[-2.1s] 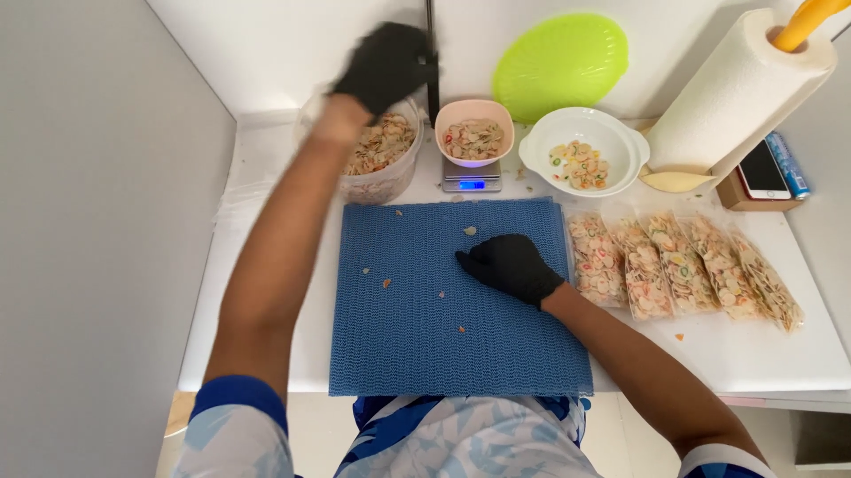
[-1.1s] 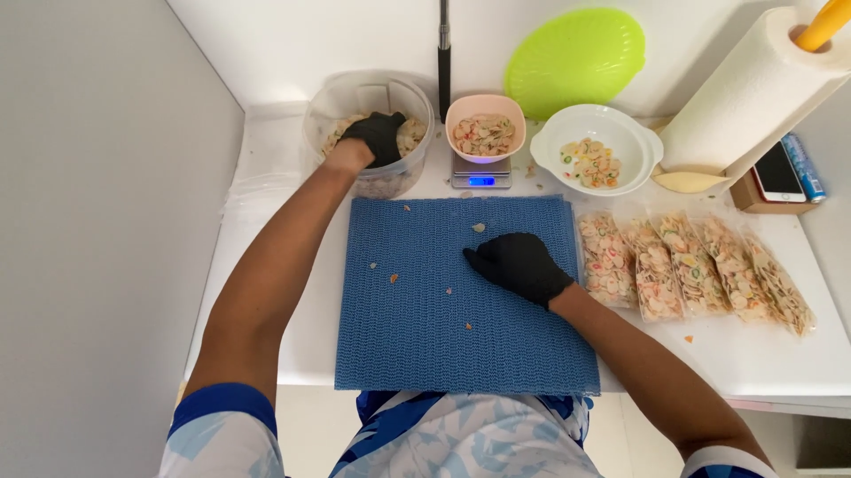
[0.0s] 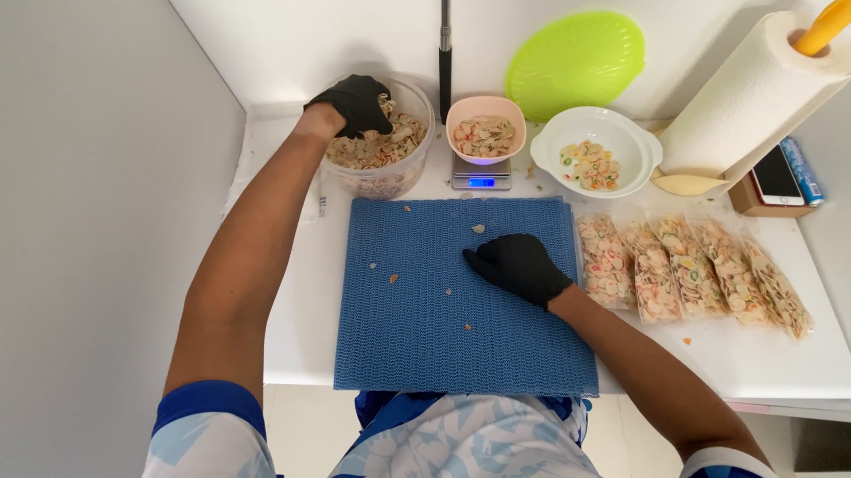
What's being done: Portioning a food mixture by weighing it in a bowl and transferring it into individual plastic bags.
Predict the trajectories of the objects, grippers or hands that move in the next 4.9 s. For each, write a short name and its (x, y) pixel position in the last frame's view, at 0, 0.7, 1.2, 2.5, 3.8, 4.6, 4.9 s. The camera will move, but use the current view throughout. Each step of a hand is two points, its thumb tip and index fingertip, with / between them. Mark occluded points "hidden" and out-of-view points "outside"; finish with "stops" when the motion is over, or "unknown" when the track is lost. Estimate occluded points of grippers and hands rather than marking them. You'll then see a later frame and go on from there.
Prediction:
handful of dried food mixture: (383, 106) (386, 108) (383, 94) (498, 107) hidden hidden hidden
left hand: (388, 130)/(386, 112) (389, 136)/(379, 124) (382, 122)/(385, 118) (479, 102)/(509, 100) (503, 114)/(504, 112) (406, 115)/(384, 97) (491, 132)/(492, 112)

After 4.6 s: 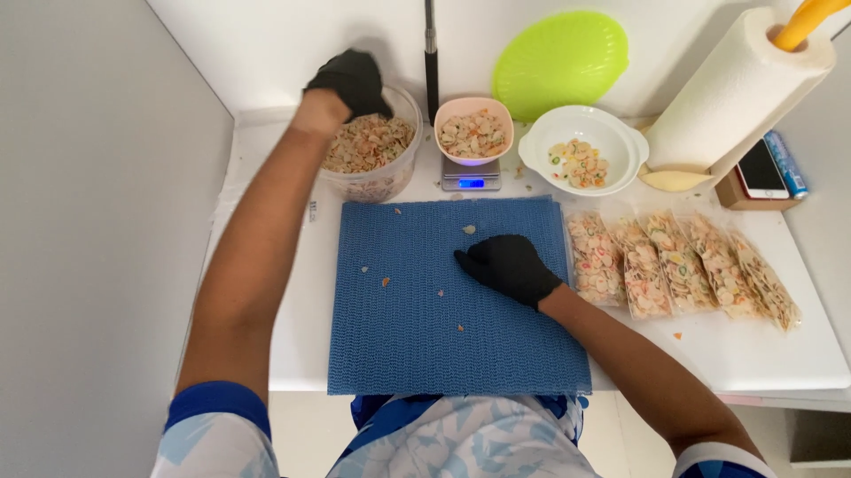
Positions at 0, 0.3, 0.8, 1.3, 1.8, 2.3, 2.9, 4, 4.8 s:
left hand: (393, 118)/(371, 101) (478, 134)/(479, 114) (478, 128)/(483, 112) (490, 105)/(502, 79) (505, 111)/(527, 75) (496, 151)/(492, 124) (492, 105)/(491, 107) (488, 110)/(489, 113) (479, 108)/(481, 114)

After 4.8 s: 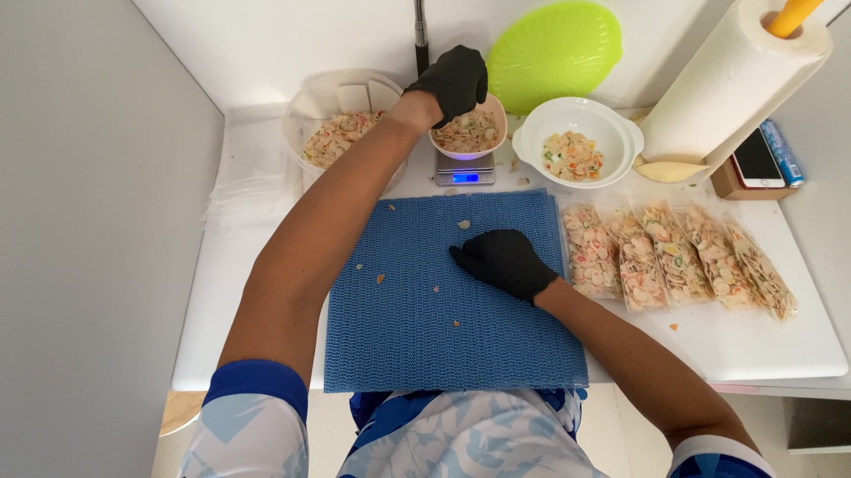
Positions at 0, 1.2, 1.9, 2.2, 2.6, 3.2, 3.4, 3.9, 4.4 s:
left hand: (471, 101)/(473, 107) (469, 101)/(473, 108) (472, 93)/(479, 102) (468, 92)/(476, 106) (513, 109)/(520, 104) (580, 109)/(583, 77) (554, 95)/(554, 65) (455, 198)/(449, 180) (456, 196)/(440, 179)

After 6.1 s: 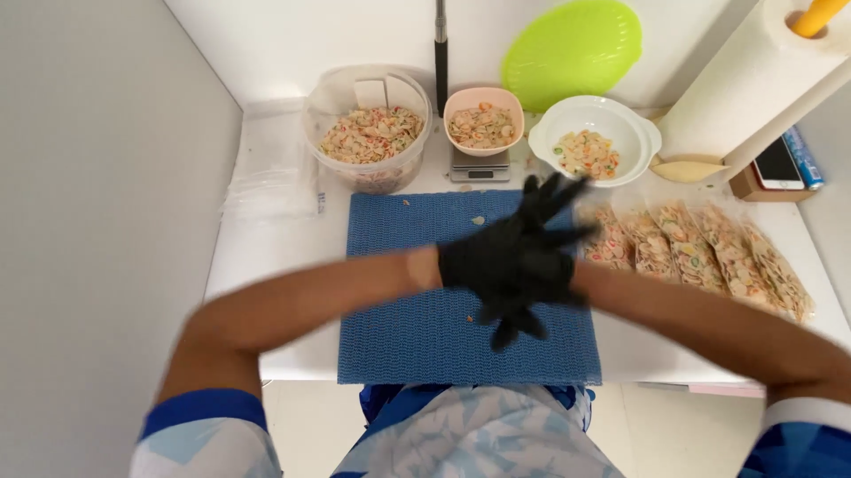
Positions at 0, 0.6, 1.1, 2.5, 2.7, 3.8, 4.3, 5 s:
small pink bowl: (484, 121) (484, 121) (484, 121) (479, 197) (478, 198) (470, 190) stops
clear plastic bag: hidden hidden hidden hidden hidden (468, 165) (504, 180) (502, 241)
right hand: (496, 233)/(478, 221) (462, 121)/(447, 96) (493, 123)/(484, 86) (511, 239)/(505, 230) (512, 239)/(502, 231) (461, 213)/(446, 196) (474, 246)/(475, 226) (468, 278)/(485, 233)

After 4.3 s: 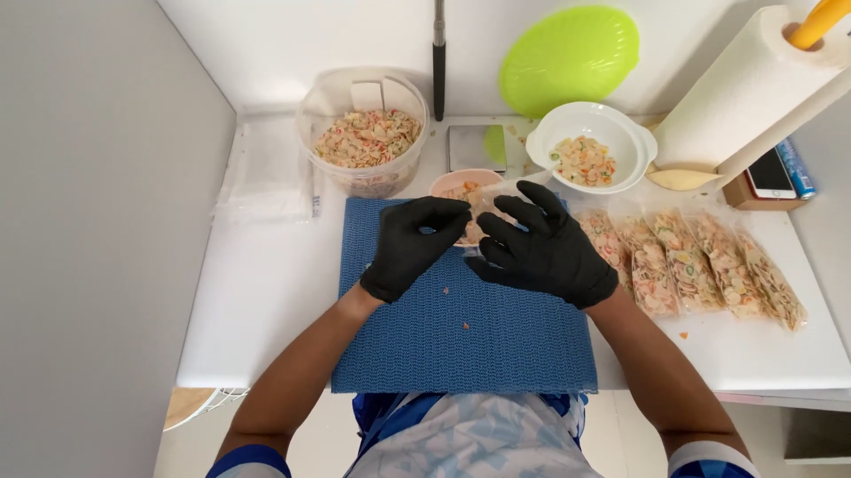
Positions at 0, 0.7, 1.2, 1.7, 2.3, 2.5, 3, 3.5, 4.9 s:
clear plastic bag: (503, 194) (501, 256) (506, 252) (529, 255) (517, 224) (512, 220) (508, 215) (514, 212) (501, 215)
left hand: (468, 218)/(466, 200) (461, 288)/(474, 273) (468, 265)/(458, 259) (493, 270)/(492, 256) (460, 250)/(453, 229) (459, 250)/(448, 244) (454, 236)/(449, 218) (468, 217)/(461, 194) (426, 212)/(421, 187)
right hand: (472, 260)/(473, 240) (467, 294)/(483, 248) (527, 298)/(492, 211) (500, 293)/(482, 200) (475, 239)/(496, 154) (468, 223)/(492, 158) (467, 229)/(497, 153) (475, 227)/(501, 156) (467, 232)/(480, 169)

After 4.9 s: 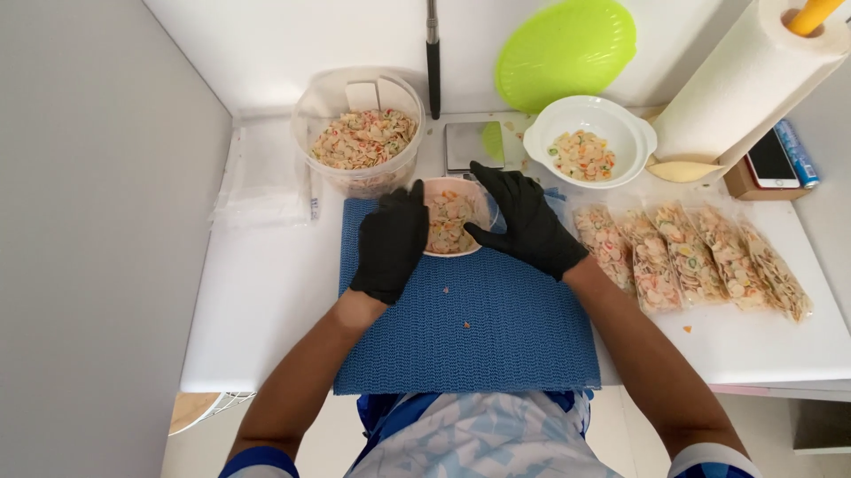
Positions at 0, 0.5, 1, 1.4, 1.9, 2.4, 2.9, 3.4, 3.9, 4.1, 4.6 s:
left hand: (423, 211)/(417, 185) (449, 211)/(437, 202) (453, 201)/(457, 191) (453, 199)/(464, 180) (447, 218)/(441, 215) (441, 202)/(445, 196) (448, 224)/(445, 208) (448, 231)/(438, 213) (443, 207)/(444, 201) (456, 205)/(462, 196) (454, 228)/(445, 212)

